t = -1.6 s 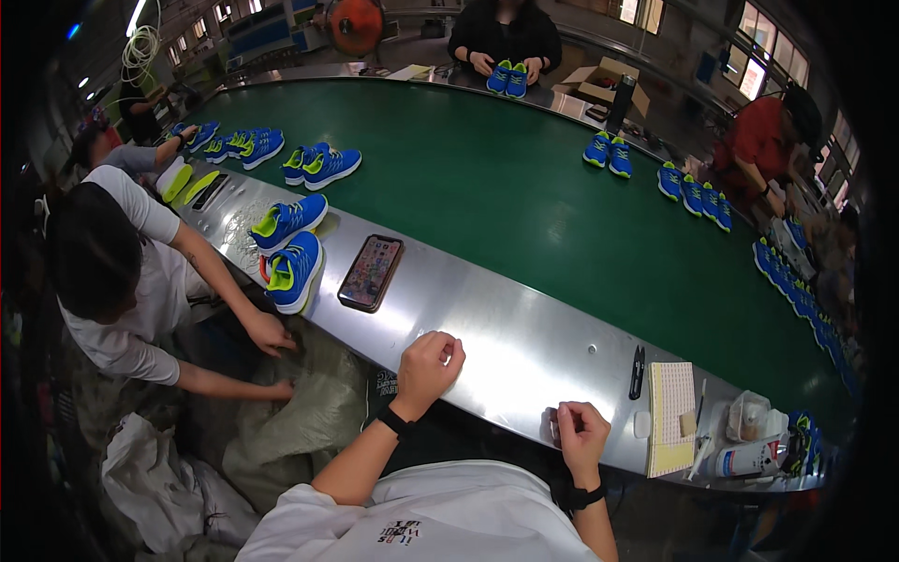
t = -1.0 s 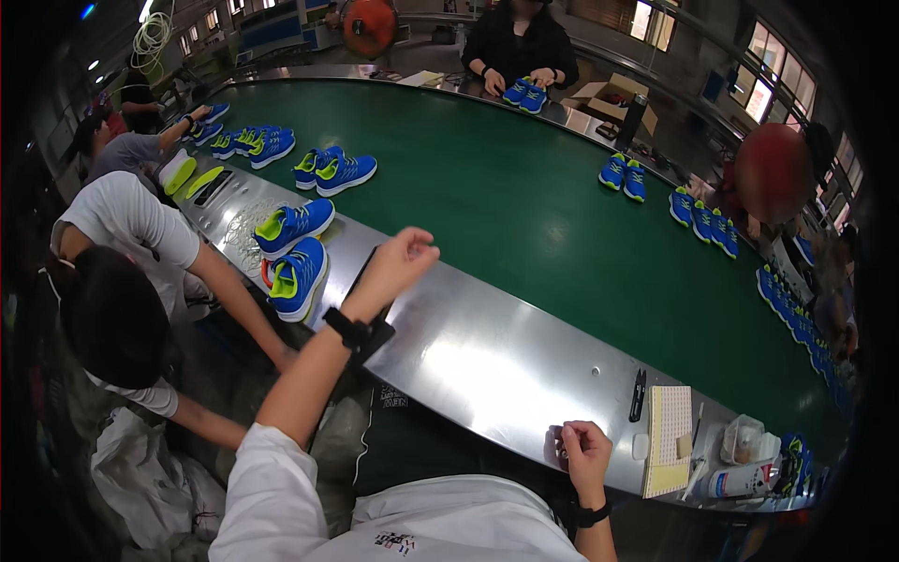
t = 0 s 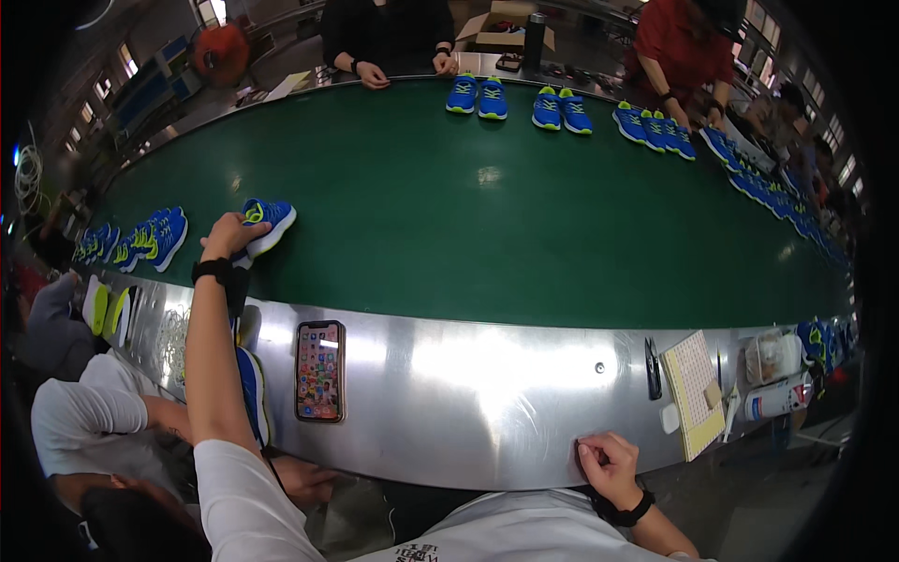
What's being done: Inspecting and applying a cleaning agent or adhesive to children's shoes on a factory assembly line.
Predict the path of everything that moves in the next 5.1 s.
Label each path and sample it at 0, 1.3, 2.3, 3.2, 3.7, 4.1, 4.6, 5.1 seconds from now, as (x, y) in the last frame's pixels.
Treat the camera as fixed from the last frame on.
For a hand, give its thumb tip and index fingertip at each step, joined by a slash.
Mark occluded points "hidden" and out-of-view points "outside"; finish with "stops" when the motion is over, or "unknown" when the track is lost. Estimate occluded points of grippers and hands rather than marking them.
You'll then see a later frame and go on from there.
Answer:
blue and lime children's sneaker: (249, 216) (533, 412) (521, 384) (532, 436) (519, 433) (489, 423) (454, 415) (495, 397)
blue and lime children's sneaker: (270, 226) (601, 420) (580, 388) (604, 432) (592, 430) (548, 427) (513, 422) (550, 409)
left hand: (275, 230)/(254, 226) (510, 467)/(500, 410) (492, 401)/(533, 395) (564, 494)/(514, 421) (557, 486)/(509, 422) (540, 421)/(523, 400) (510, 420)/(506, 391) (500, 425)/(502, 397)
right hand: (585, 446)/(585, 443) (607, 455)/(601, 419) (627, 396)/(591, 386) (657, 460)/(646, 400) (652, 457)/(640, 403) (589, 454)/(591, 416) (585, 453)/(578, 416) (599, 456)/(592, 428)

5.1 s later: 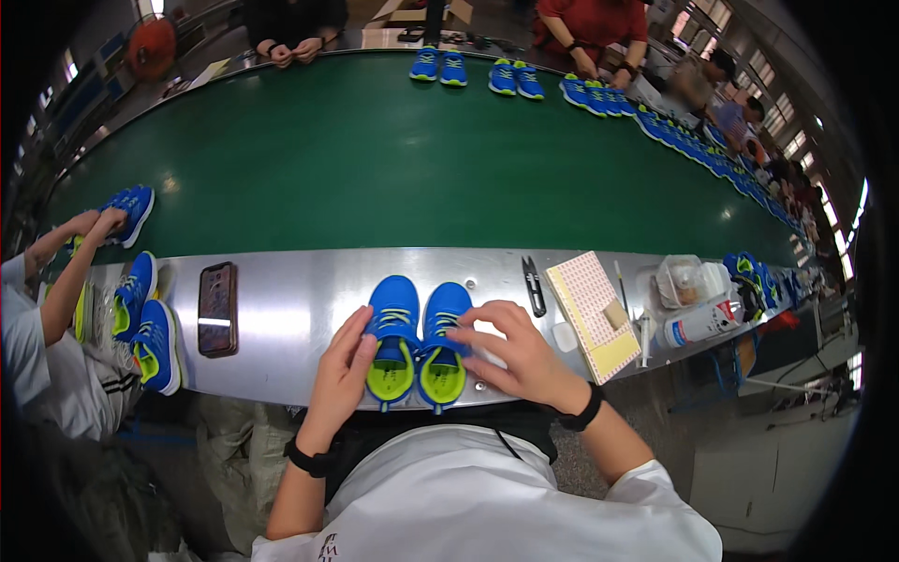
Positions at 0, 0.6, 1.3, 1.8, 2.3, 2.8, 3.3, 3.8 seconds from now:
blue and lime children's sneaker: (393, 337) (416, 249) (435, 80) stops
blue and lime children's sneaker: (445, 341) (418, 317) (409, 77) stops
left hand: (370, 338)/(374, 316) (340, 360)/(342, 358) (330, 352)/(332, 353) (331, 350)/(328, 356) (339, 349)/(331, 352) (336, 350)/(329, 350) (328, 352)/(323, 355) (352, 360)/(344, 350)
right hand: (474, 363)/(453, 329) (402, 275)/(420, 262) (343, 189)/(333, 193) (412, 231)/(405, 235) (381, 263)/(382, 262) (376, 269)/(379, 269) (706, 316)/(731, 319) (690, 312)/(711, 315)

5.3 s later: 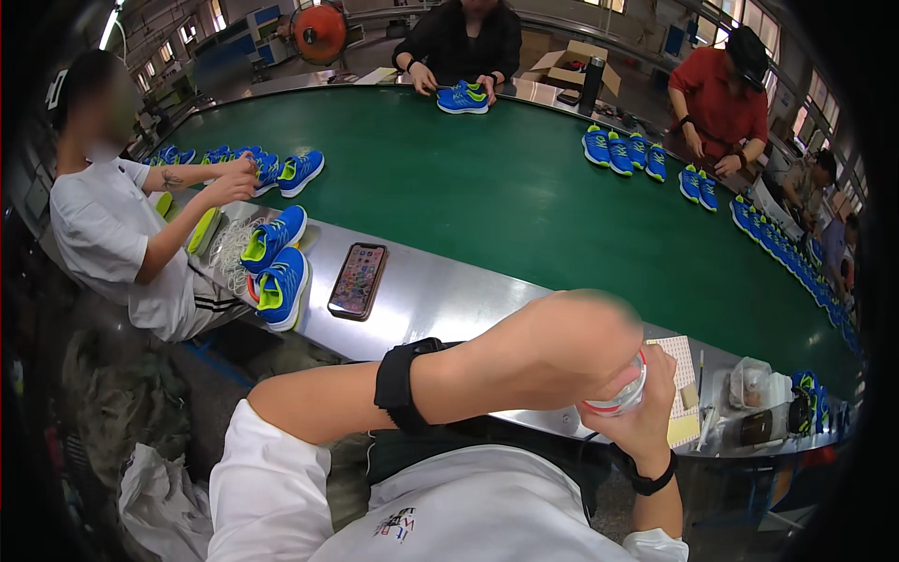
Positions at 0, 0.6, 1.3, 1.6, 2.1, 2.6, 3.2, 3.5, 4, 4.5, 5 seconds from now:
plastic drink bottle with white label: (615, 386) (597, 407) (584, 400) (603, 398) (594, 395) (595, 399) (596, 395) (590, 393) (665, 396) (738, 340) (803, 293)
black bottle cap: hidden hidden hidden hidden hidden (590, 375) (593, 373) (557, 343) (468, 362) (475, 367) hidden
left hand: (626, 372)/(594, 347) (595, 414)/(572, 379) (570, 410)/(563, 370) (599, 377)/(573, 352) (579, 408)/(567, 370) (572, 407)/(554, 372) (574, 401)/(561, 368) (562, 381)/(544, 346) (457, 368)/(457, 349) (452, 375)/(457, 359) (458, 367)/(464, 359)
right hand: (585, 402)/(621, 353) (559, 422)/(595, 376) (563, 422)/(594, 373) (578, 397)/(602, 352) (575, 419)/(608, 350) (572, 424)/(595, 357) (575, 421)/(601, 354) (565, 425)/(603, 359) (652, 393)/(700, 329) (733, 345)/(786, 291) unknown

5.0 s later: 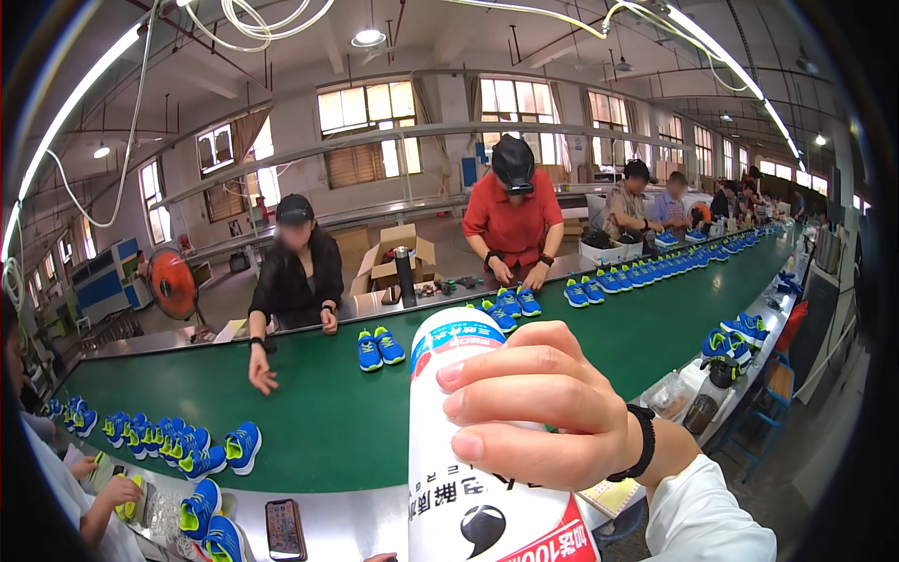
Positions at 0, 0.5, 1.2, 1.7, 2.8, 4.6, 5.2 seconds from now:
plastic drink bottle with white label: (485, 457) (495, 440) (505, 428) (514, 422) (434, 529) outside hidden
left hand: outside/(388, 559) outside outside/(388, 561) outside/(390, 561) outside/(367, 558) outside/(446, 515) outside/(466, 537)
right hand: (465, 465)/(459, 442) (467, 456)/(462, 430) (476, 436)/(473, 415) (483, 436)/(483, 415) (440, 547)/(401, 490) outside/(431, 542) outside

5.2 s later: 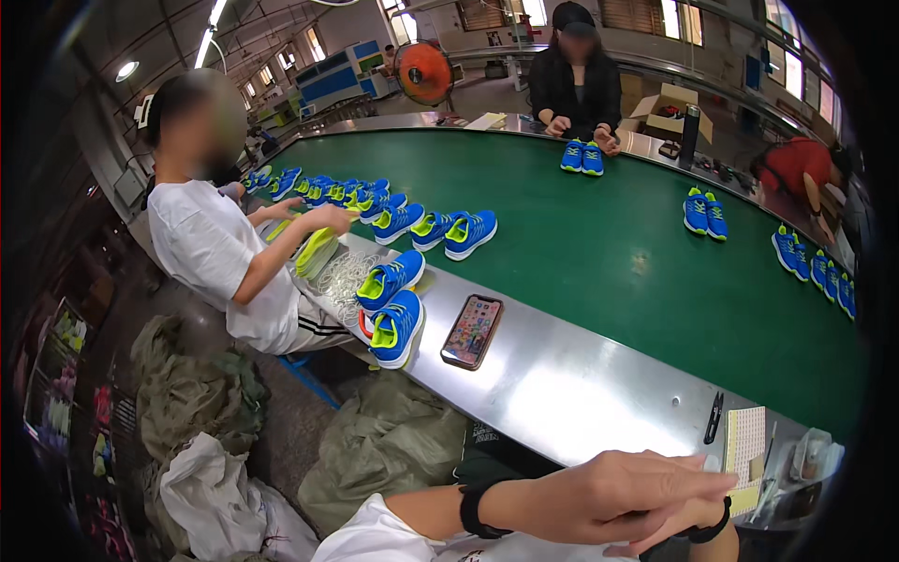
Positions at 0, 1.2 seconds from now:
left hand: (660, 512)/(718, 462) (601, 541)/(653, 494)
right hand: (613, 537)/(612, 484) outside/(573, 514)

